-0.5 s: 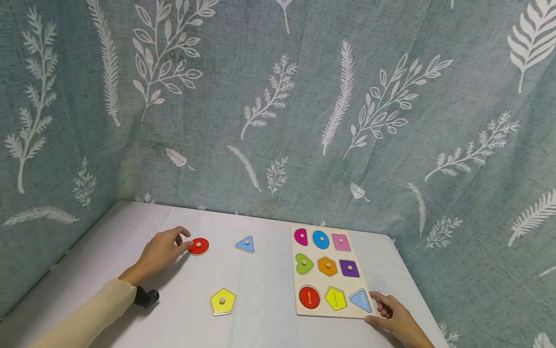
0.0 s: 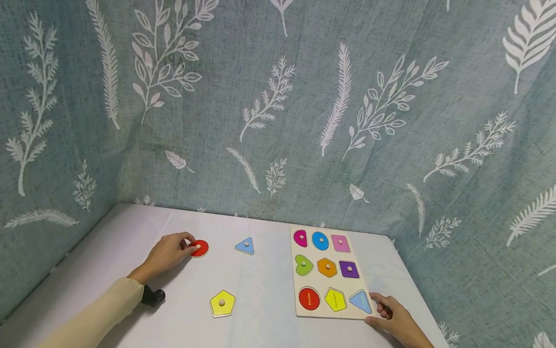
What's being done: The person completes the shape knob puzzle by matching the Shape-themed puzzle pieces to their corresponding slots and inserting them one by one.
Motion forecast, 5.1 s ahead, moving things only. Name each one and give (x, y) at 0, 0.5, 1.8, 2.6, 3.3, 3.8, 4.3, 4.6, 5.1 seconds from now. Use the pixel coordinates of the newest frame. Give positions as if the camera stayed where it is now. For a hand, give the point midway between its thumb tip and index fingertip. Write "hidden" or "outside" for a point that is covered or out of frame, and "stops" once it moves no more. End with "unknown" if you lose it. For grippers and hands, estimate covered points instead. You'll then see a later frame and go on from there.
red circle puzzle piece: (199, 248) (199, 248) (209, 250) (230, 260) (253, 268) (267, 275) (285, 283) (295, 289) (307, 297)
left hand: (190, 246) (192, 247) (202, 249) (222, 259) (245, 269) (259, 274) (277, 281) (287, 286) (299, 293)

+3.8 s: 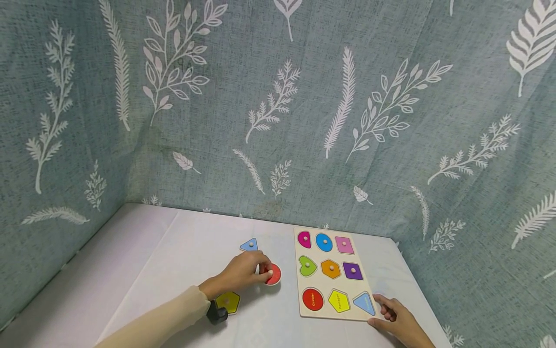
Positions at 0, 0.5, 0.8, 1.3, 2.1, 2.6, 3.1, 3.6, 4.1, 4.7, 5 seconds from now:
red circle puzzle piece: (271, 275) (289, 283) (299, 289) (311, 297) stops
left hand: (264, 273) (281, 281) (291, 286) (303, 293) (306, 297) (306, 298) (296, 287) (276, 284) (248, 290) (219, 297) (211, 300)

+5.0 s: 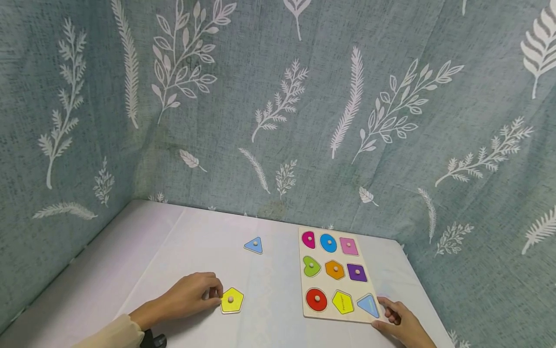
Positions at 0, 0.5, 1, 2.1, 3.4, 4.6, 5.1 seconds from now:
yellow pentagon puzzle piece: (232, 301) (232, 301) (234, 300) (246, 289) (284, 286) (317, 295) (328, 299)
left hand: (216, 298) (220, 298) (227, 298) (238, 288) (275, 284) (307, 292) (318, 296)

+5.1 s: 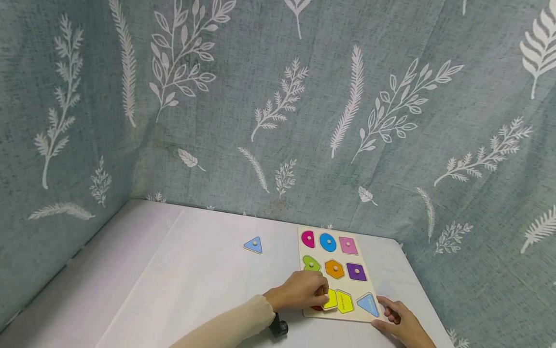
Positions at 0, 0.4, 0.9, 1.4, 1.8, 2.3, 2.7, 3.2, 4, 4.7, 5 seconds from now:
yellow pentagon puzzle piece: (328, 299) (342, 301) stops
left hand: (318, 296) (331, 298) (335, 299) (334, 300) (333, 297) (318, 276) (296, 257) (272, 241) (248, 239) stops

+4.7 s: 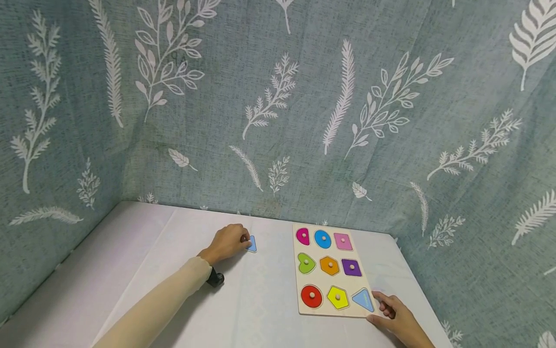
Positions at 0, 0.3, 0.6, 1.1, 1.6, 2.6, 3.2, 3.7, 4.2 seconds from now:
light blue triangle puzzle piece: (250, 245) (251, 243) (254, 243) (265, 247) (282, 256) (320, 272) (347, 289) (361, 304) (367, 306)
left hand: (244, 243) (244, 242) (247, 241) (258, 246) (274, 253) (311, 270) (336, 287) (349, 300) (355, 302)

